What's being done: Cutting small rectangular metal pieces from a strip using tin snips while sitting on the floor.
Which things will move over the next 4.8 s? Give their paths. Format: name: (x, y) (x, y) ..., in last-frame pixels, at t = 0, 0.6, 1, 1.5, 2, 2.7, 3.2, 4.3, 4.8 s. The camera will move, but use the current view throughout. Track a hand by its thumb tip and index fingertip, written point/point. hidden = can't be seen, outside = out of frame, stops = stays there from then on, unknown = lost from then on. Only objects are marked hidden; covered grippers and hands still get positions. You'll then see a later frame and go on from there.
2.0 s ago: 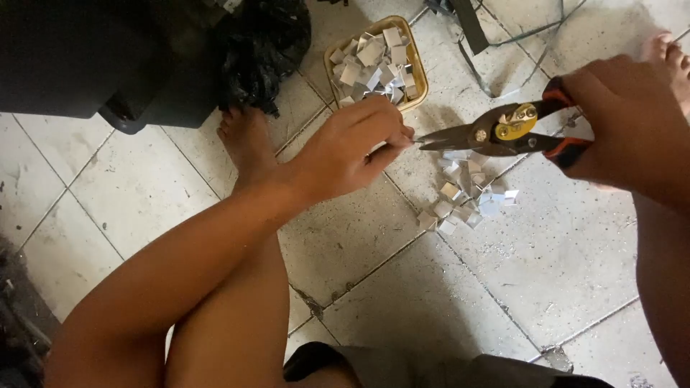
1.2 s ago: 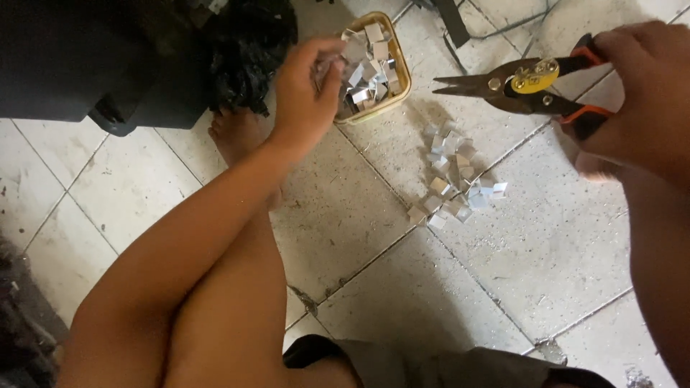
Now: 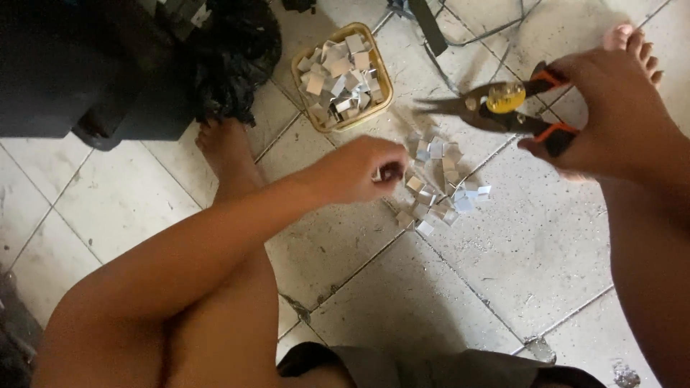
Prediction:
tin snips with orange and black handles: (500, 108) (480, 116) (478, 120) (501, 117) (491, 100) (492, 104) (493, 116) (506, 119) (506, 132)
small metal piece: (386, 172) (371, 129) (368, 138) (381, 142) (374, 114) (375, 126) (365, 114) hidden hidden
small metal piece: hidden hidden hidden hidden hidden hidden hidden (409, 200) (405, 132)
left hand: (393, 181)/(394, 178) (371, 136)/(371, 128) (367, 142)/(357, 135) (380, 147)/(361, 144) (371, 119)/(359, 116) (379, 127)/(370, 124) (366, 114)/(359, 117) (394, 220)/(402, 210) (402, 142)/(401, 135)
right hand: (544, 152)/(550, 74) (509, 147)/(519, 68) (521, 140)/(517, 76) (565, 129)/(554, 93) (542, 134)/(545, 59) (559, 123)/(550, 80) (529, 146)/(543, 105) (507, 180)/(535, 137) (520, 191)/(539, 117)

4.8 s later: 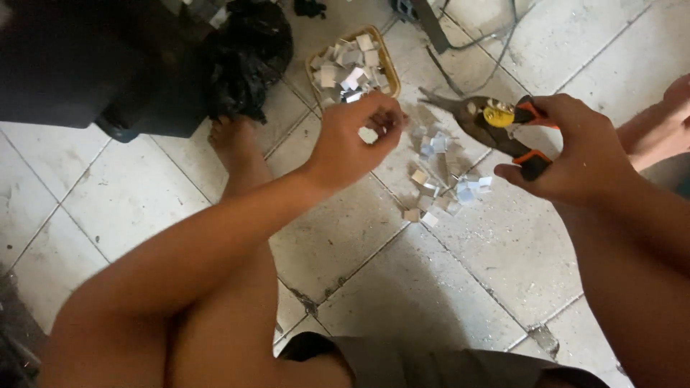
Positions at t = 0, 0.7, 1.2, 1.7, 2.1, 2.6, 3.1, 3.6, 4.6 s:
tin snips with orange and black handles: (496, 123) (494, 119) (490, 109) (511, 120) (501, 135) (509, 136) (511, 137) (506, 141) (507, 147)
yellow plastic tub of metal pieces: (353, 70) (353, 70) (353, 70) (353, 70) (353, 70) (353, 70) (350, 76) (350, 101) (359, 116)
small metal piece: (403, 119) (385, 122) (378, 112) hidden hidden hidden hidden hidden hidden
left hand: (401, 129)/(400, 121) (379, 125)/(378, 120) (370, 120)/(367, 115) (332, 119)/(330, 115) (335, 124)/(332, 122) (332, 111)/(318, 79) (365, 113)/(336, 43) (351, 140)/(354, 57) (359, 160)/(365, 74)
right hand: (511, 178)/(526, 108) (535, 137)/(550, 99) (547, 129)/(544, 90) (533, 173)/(551, 121) (529, 187)/(549, 121) (534, 187)/(558, 126) (537, 191)/(563, 127) (537, 196)/(561, 126) (535, 199)/(560, 135)

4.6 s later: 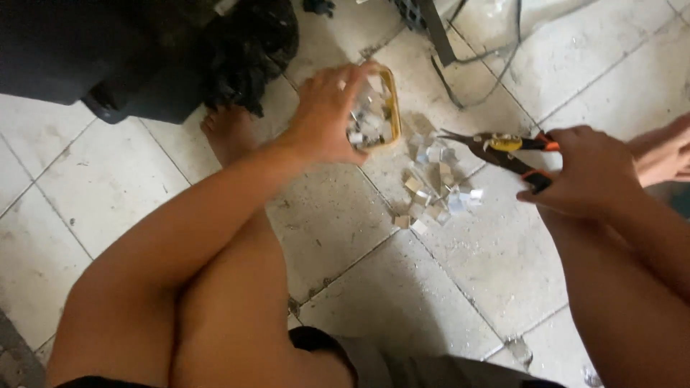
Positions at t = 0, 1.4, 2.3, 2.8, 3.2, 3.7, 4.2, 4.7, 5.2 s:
tin snips with orange and black handles: (501, 150) (533, 113) (594, 278) (544, 273) (522, 274) (483, 259) (565, 214) (487, 259) (460, 280)
small metal piece: hidden hidden hidden hidden (424, 220) (412, 219) (386, 157) (363, 103) (363, 103)
left hand: (361, 151)/(378, 65) (326, 175)/(338, 104) (187, 163)/(97, 163) (423, 222)/(428, 206) (424, 213)/(423, 201) (407, 212)/(402, 195) (380, 193)/(376, 185) (368, 124)/(361, 101) (410, 212)/(414, 202)
right hand: (524, 201)/(551, 142) (541, 173)/(572, 123) (449, 344)/(433, 300) (444, 303)/(435, 275) (419, 256)/(427, 254) (515, 292)/(511, 237) (412, 271)/(419, 256) (416, 261)/(426, 256) (507, 307)/(490, 265)

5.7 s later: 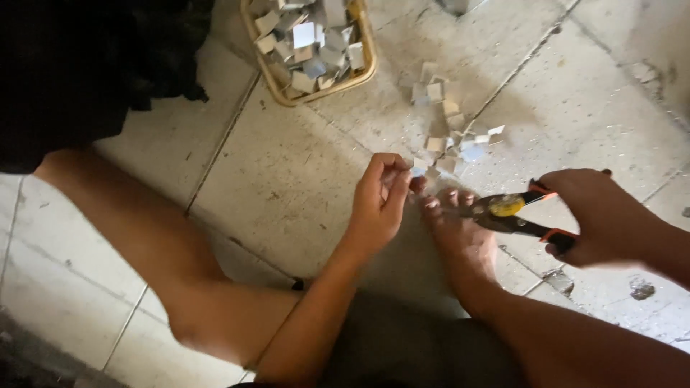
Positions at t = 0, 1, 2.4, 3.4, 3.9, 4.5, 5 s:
tin snips with orange and black handles: (503, 212) (487, 188) (576, 128) hidden hidden (442, 155) (451, 194)
small metal piece: (417, 168) (396, 200) hidden hidden hidden hidden hidden
small metal piece: hidden hidden hidden hidden hidden (283, 199) (339, 182)
left hand: (406, 179)/(404, 169) (390, 200)/(386, 192) (416, 147)/(409, 118) unknown
right hand: (555, 249)/(536, 189) (529, 199)/(540, 161) (574, 181)/(629, 129) (489, 246)/(472, 212) (500, 220)/(521, 181) (510, 187)/(447, 110) (473, 231)/(473, 151)

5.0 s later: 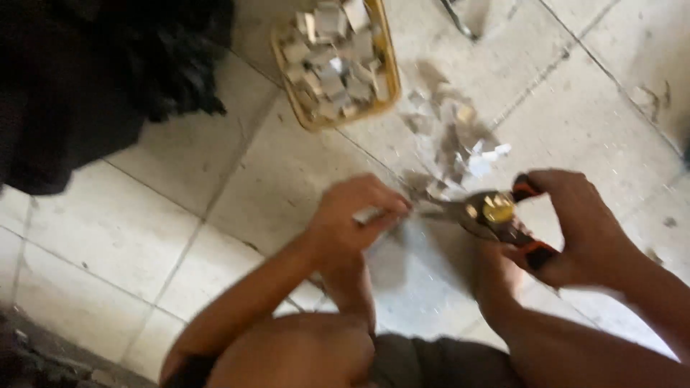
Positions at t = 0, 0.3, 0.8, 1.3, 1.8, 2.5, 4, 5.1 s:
tin snips with orange and black handles: (496, 218) (494, 206) (505, 190) (520, 213) (514, 252) (506, 218) (512, 226) (512, 236)
small metal piece: (411, 207) (411, 209) (435, 212) hidden hidden hidden hidden hidden
small metal piece: hidden hidden hidden hidden (418, 210) (432, 220) (444, 224) hidden
left hand: (403, 215)/(399, 207) (403, 213)/(402, 208) (425, 217)/(422, 219) (375, 115)/(362, 95) (413, 207)/(415, 197) (417, 227)/(422, 220) (432, 228)/(430, 224) (412, 166)/(410, 157)
right hand: (512, 252)/(523, 184) (521, 230)/(523, 169) (537, 184)/(541, 157) (541, 228)/(541, 191) (520, 278)/(523, 231) (540, 238)/(531, 199) (534, 253)/(530, 200) (527, 263)/(529, 215)

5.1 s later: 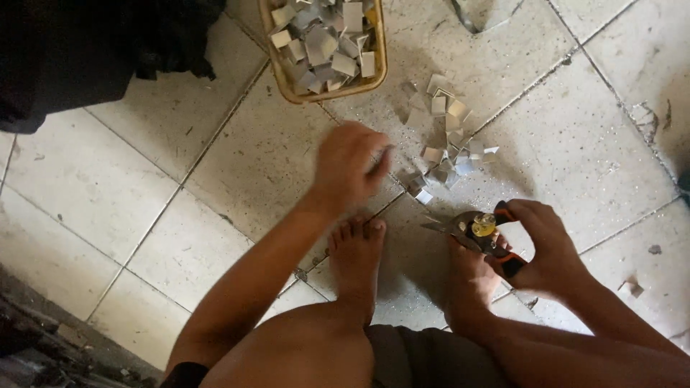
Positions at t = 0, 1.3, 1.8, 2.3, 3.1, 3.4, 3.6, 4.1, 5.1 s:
tin snips with orange and black handles: (481, 231) (498, 208) (514, 203) (500, 204) (499, 202) (501, 204) (501, 214) (497, 209) (483, 252)
small metal piece: hidden (407, 224) (403, 227) (399, 225) (388, 222) (389, 223) (393, 224) (393, 228) hidden
left hand: (386, 150)/(384, 140) (402, 224)/(396, 218) (394, 225)/(380, 224) (391, 228)/(378, 229) (382, 227)/(368, 227) (384, 230)/(368, 231) (387, 233)/(366, 234) (387, 232)/(374, 236) (414, 193)/(418, 177)
right hand: (493, 259)/(498, 211) (523, 219)/(534, 170) (535, 207)/(564, 162) (544, 233)/(555, 162) (544, 226)/(552, 172) (539, 221)/(550, 181) (520, 205)/(546, 195) (525, 225)/(539, 171) (492, 289)/(487, 236)

